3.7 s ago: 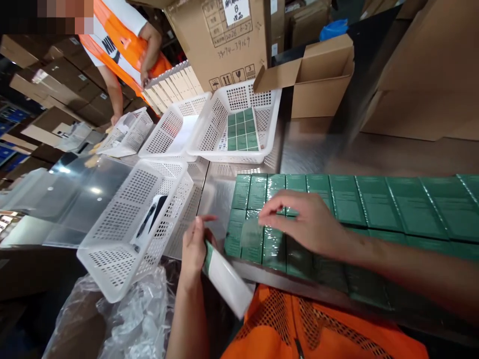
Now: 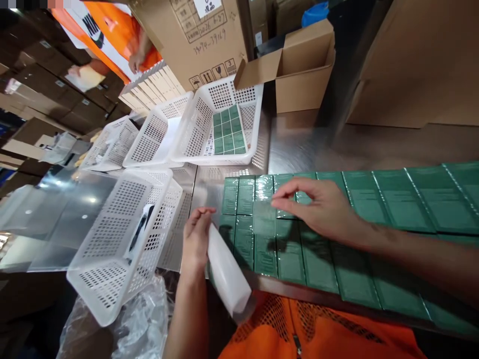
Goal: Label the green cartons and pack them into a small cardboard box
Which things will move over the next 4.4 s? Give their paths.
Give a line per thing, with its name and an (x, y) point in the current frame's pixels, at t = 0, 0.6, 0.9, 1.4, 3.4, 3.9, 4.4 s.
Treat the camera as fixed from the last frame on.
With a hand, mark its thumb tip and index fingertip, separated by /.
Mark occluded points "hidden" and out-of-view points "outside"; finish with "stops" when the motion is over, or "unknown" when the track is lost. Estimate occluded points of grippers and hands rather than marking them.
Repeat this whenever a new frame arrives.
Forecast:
label backing sheet: hidden (259, 263) (261, 261) (257, 261) (223, 284) (214, 278) (259, 350)
green label: (264, 215) (265, 197) stops
green label: hidden hidden hidden hidden (251, 252) (293, 268) (288, 251)
right hand: (271, 202)/(273, 205) (268, 184)/(268, 186) (269, 185)/(269, 187) (269, 186)/(271, 181) (251, 240)/(250, 242) (302, 260)/(299, 247) (291, 234)/(294, 237)

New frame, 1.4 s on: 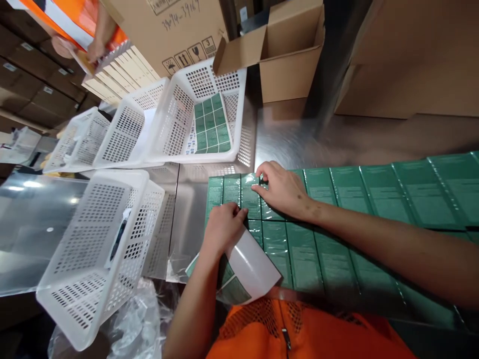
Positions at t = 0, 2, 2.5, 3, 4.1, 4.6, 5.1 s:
label backing sheet: (243, 267) (203, 307) (197, 290) outside outside (241, 346) (234, 290)
green label: hidden (232, 268) (278, 279) (275, 256) (275, 254) (274, 254) (275, 249)
green label: hidden (200, 281) hidden hidden hidden hidden (260, 275)
green label: hidden (175, 285) hidden hidden hidden hidden (232, 270)
left hand: (245, 209)/(238, 221) (164, 272)/(166, 278) (175, 260)/(175, 266) (266, 272)/(264, 286) (267, 277)/(262, 293) (222, 248)/(216, 273) (182, 239)/(192, 260)
right hand: (255, 185)/(257, 180) (232, 256)/(231, 257) (287, 274)/(285, 256) (277, 241)/(280, 242) (278, 240)/(282, 242) (271, 235)/(273, 217) (246, 265)/(248, 267)

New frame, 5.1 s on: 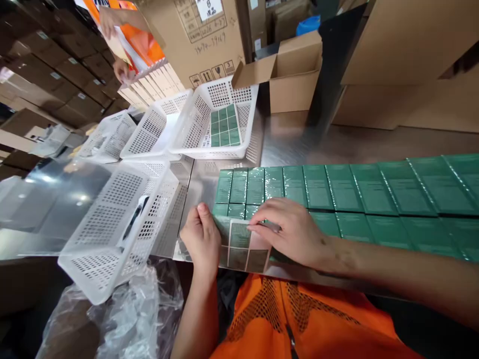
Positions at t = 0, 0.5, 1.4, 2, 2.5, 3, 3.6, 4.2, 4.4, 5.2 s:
label backing sheet: (241, 245) (247, 263) (270, 259) (270, 261) (259, 253) (269, 250) (208, 268) (276, 270) (278, 267) (279, 267)
green label: (263, 228) (272, 207) (274, 188) stops
green label: (239, 234) hidden hidden hidden hidden (274, 214) (301, 207) (295, 189) stops
left hand: (201, 205)/(207, 224) (225, 191)/(232, 210) (271, 197)/(264, 208) (265, 201)/(264, 211) (222, 199)/(221, 220) (239, 204)/(247, 209) (217, 198)/(215, 191) (291, 200)/(285, 211) (291, 200)/(286, 211) (287, 200)/(282, 209)
right hand: (252, 224)/(253, 228) (281, 197)/(283, 199) (277, 175)/(280, 179) (277, 174)/(284, 162) (269, 177)/(274, 171) (270, 214)/(262, 217) (322, 191)/(320, 193) (300, 174)/(300, 177) (298, 174)/(298, 178) (302, 173)/(306, 159)

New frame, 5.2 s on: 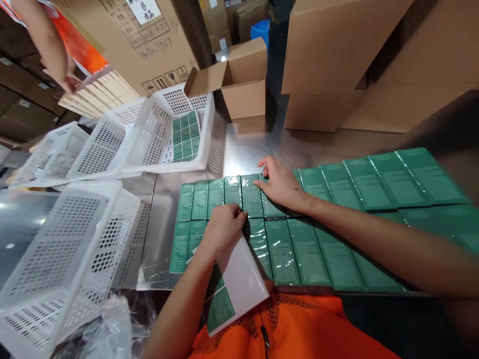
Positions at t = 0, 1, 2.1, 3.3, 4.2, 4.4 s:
label backing sheet: (234, 284) (207, 236) (202, 304) (172, 311) (231, 345) (233, 344)
green label: hidden (238, 248) (256, 271) hidden (257, 251) (257, 251)
green label: hidden (205, 250) (206, 295) hidden hidden hidden
green label: hidden (188, 243) (172, 299) hidden hidden hidden
left hand: (243, 210)/(238, 221) (154, 199)/(162, 194) (171, 288)/(164, 288) (138, 265)/(133, 269) (251, 266)/(242, 283) (250, 265)/(244, 281)
right hand: (256, 181)/(258, 167) (237, 267)/(212, 262) (249, 275)/(248, 273) unknown

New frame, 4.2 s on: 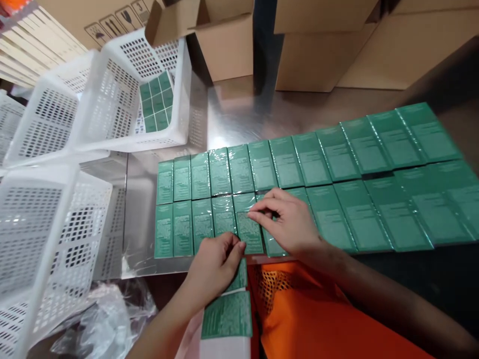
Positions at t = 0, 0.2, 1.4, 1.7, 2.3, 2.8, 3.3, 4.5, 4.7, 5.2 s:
label backing sheet: (226, 321) (228, 319) hidden hidden (137, 253) (149, 274) (154, 294) (166, 335) (167, 338) (140, 323)
batch of green cartons: (281, 190) (281, 190) (281, 190) (259, 194) (243, 197) (230, 197) stops
green label: (249, 225) (248, 225) (182, 230) stops
right hand: (250, 212)/(251, 213) (250, 211)/(250, 212) (443, 149)/(477, 123) (443, 150)/(436, 132) (343, 163)/(350, 146) (194, 271)/(187, 233) (180, 291)/(171, 297) (211, 219)/(216, 221) (208, 220)/(211, 223) (206, 219)/(211, 220)

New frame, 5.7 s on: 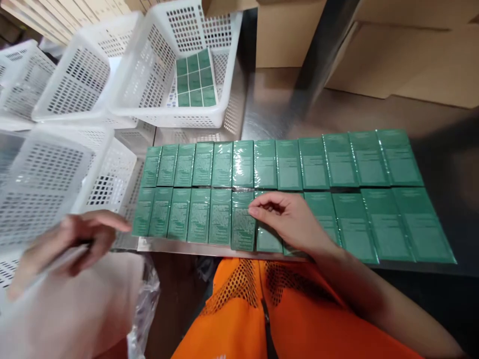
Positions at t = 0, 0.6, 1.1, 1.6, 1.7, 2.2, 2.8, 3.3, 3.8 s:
label backing sheet: (79, 304) (200, 313) (203, 314) (202, 314) (202, 313) (202, 265) (206, 265) (214, 247) (219, 241)
green label: (243, 223) (243, 225) (244, 223) (244, 223) (246, 206) stops
green label: hidden hidden hidden hidden hidden (207, 236) (268, 221) (243, 167) (242, 167)
left hand: (87, 207)/(133, 219) (235, 238)/(224, 256) (235, 238)/(226, 254) (229, 233)/(223, 250) (215, 220)/(213, 239) (186, 223)/(197, 233) (177, 209)/(177, 211) (236, 178)/(228, 192) (236, 177)/(230, 192)
right hand: (248, 208)/(249, 212) (246, 209)/(245, 212) (248, 208)/(247, 211) (252, 208)/(250, 187) (247, 217)/(246, 200) (223, 240)/(213, 244) (245, 227)/(249, 212) (243, 148)/(248, 152) (243, 151)/(249, 156)

